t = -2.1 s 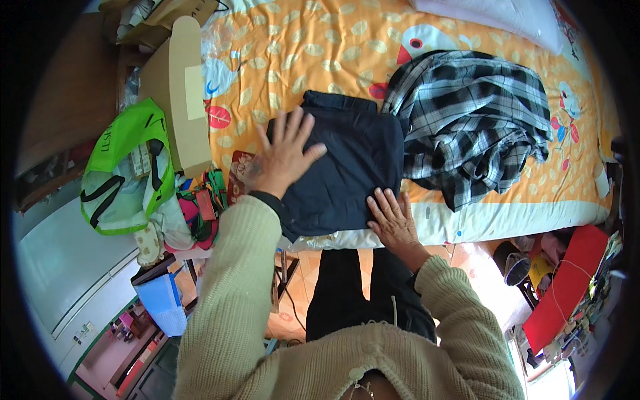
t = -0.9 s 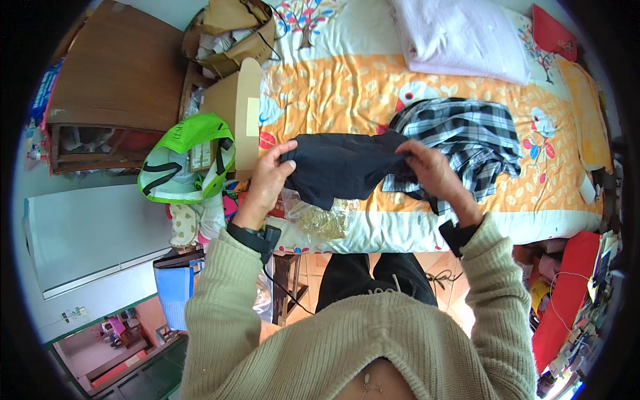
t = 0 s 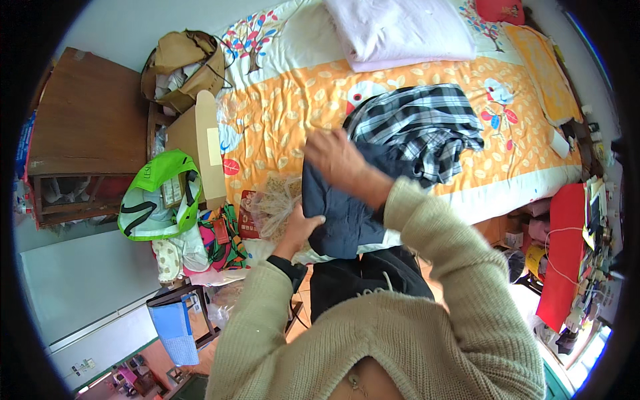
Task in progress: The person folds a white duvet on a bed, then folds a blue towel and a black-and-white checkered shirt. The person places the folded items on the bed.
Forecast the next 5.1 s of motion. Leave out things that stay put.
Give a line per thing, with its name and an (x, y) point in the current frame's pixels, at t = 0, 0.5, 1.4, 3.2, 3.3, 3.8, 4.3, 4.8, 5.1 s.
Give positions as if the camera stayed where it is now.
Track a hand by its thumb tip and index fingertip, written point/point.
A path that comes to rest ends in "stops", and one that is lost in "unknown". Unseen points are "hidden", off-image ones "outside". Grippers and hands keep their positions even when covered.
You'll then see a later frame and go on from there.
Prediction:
dark navy folded garment: (352, 208) (337, 207) (346, 204) (385, 203) (386, 203) (399, 194) (299, 229) (231, 245) (236, 249)
left hand: (324, 220)/(314, 198) (310, 252)/(324, 238) (312, 213)/(295, 202) (379, 260)/(390, 252) (380, 259)/(389, 253) (389, 216)/(389, 208) (278, 264)/(288, 241) (219, 255)/(205, 245) (225, 231)/(213, 221)
right hand: (319, 160)/(308, 146) (329, 180)/(322, 165) (379, 239)/(369, 222) (387, 198)/(381, 183) (393, 191)/(388, 174) (414, 198)/(410, 200) (320, 224)/(315, 222) (229, 234)/(231, 228) (233, 237)/(237, 230)

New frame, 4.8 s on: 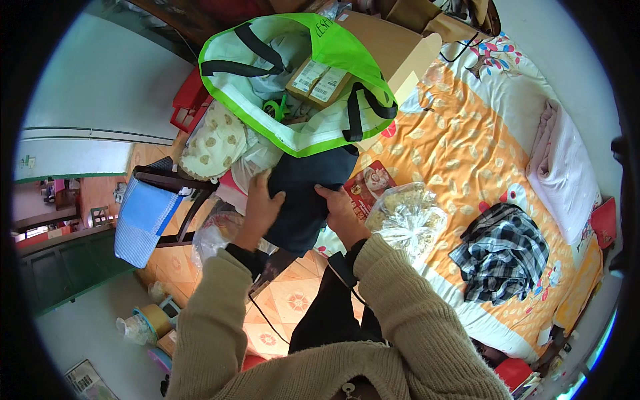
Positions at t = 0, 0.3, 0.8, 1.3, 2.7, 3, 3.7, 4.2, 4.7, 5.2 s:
green tote bag: (298, 82) (298, 82) (298, 82) (294, 67) (162, 237) (186, 238) (187, 238) (182, 228) (173, 224) (173, 224)
left hand: (280, 194)/(272, 168) (316, 179)/(312, 155) (317, 176)/(313, 158) (253, 69)/(256, 79) (116, 263)/(118, 256) (170, 265)/(170, 266) (179, 234)/(183, 233) (193, 203)/(188, 205) (192, 210)/(171, 203) (416, 231)/(423, 218)
right hand: (316, 184)/(317, 175) (307, 184)/(313, 177) (358, 225)/(360, 215) (397, 257)/(393, 251) (398, 282)/(393, 277) (391, 286)/(389, 281) (427, 290)/(425, 290) (409, 282)/(409, 280) (419, 286)/(416, 286) (469, 287)/(478, 281)

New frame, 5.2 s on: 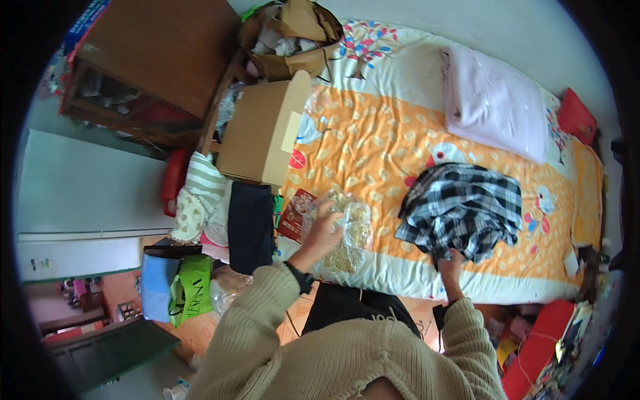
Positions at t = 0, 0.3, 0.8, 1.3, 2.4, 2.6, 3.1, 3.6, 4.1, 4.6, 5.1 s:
black-and-white checkered shirt: (462, 210) (462, 210) (460, 213) (478, 206) (438, 312) (434, 273) (477, 213) (543, 227) (535, 311) (594, 301) (612, 293)
left hand: (341, 228)/(342, 215) (377, 219)/(375, 214) (410, 215)/(391, 198) (427, 212)/(421, 202) (465, 309)/(502, 319) (501, 269)/(518, 263) unknown
right hand: (446, 258)/(454, 248) (479, 237)/(496, 248) (461, 247)/(468, 243) (458, 234)/(480, 213) (448, 320)/(451, 289) (486, 281)/(474, 255) (542, 253)/(545, 228) unknown

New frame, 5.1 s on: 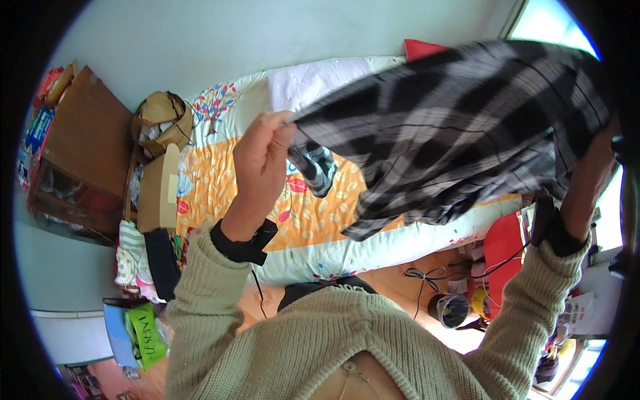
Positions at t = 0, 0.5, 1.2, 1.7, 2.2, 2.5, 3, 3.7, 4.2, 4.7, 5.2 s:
black-and-white checkered shirt: (450, 135) (411, 168) (309, 193) (320, 199) (332, 208) (339, 204) (341, 202) (326, 203) (315, 209) (329, 201) (333, 208)
left hand: (292, 128)/(291, 119) (265, 195)/(270, 188) (242, 204)/(242, 200) (293, 211)/(293, 211) (350, 177)/(352, 171) (334, 151)/(337, 143) (327, 152)/(335, 137) (273, 158)/(279, 153) (303, 221)/(304, 208) (318, 198)/(317, 187) (297, 161)/(290, 164)
right hand: (599, 107)/(578, 86) (513, 43)/(507, 36) (313, 222)/(311, 205) (380, 240)/(385, 227) (411, 226)/(421, 217) (409, 234)/(414, 230) (424, 226)/(425, 222) (347, 284)/(342, 273) (392, 232)/(393, 228) (416, 158)/(428, 145) (400, 254)/(398, 260)

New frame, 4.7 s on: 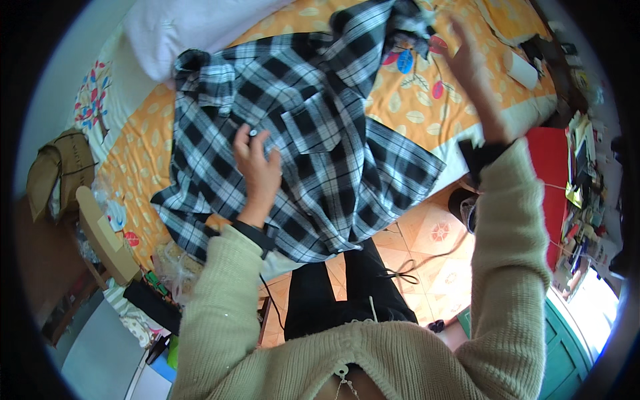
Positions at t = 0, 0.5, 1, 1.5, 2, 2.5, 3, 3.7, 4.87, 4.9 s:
black-and-white checkered shirt: (295, 150) (308, 144) (320, 145) (323, 144) (321, 132) (320, 126) (318, 121) (315, 116) (239, 146) (240, 146)
left hand: (276, 148)/(267, 132) (225, 94)/(220, 99) (200, 65)/(213, 69) (193, 113)/(179, 100) (184, 104)/(173, 106) (268, 31)/(266, 20) (286, 119)/(294, 92) (222, 93)/(226, 87) (300, 157)/(294, 137) (293, 172)/(288, 152)
right hand: (439, 43)/(460, 20) (424, 190)/(422, 194) (479, 165)/(477, 166) (461, 150)/(467, 145) (456, 144)/(469, 130) (404, 88)/(407, 87) (384, 181)/(381, 153) (396, 197)/(397, 192) (295, 39)/(301, 16) (275, 91)/(275, 67)

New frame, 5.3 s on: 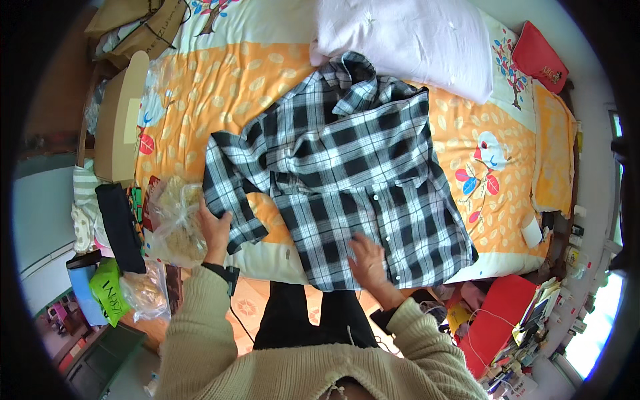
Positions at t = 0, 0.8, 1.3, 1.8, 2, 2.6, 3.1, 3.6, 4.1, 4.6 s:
black-and-white checkered shirt: (355, 180) (345, 184) (363, 180) (362, 179) (362, 179) (362, 179) (375, 197) stops
left hand: (225, 214)/(202, 200) (152, 255)/(159, 235) (192, 236)/(201, 230) (268, 206)/(260, 191) (288, 197)/(291, 168) (302, 256)/(294, 249) (302, 298)/(304, 292) (316, 291)/(310, 286) (321, 291)/(315, 288) (300, 280)/(297, 280)
right hand: (350, 256)/(351, 239) (246, 291)/(241, 246) (249, 261)/(228, 240) (443, 161)/(449, 148) (420, 157)/(426, 153) (437, 210)/(453, 193) (469, 231)/(464, 234) (454, 259)/(455, 254) (356, 271)/(365, 265) (384, 274)/(392, 263)

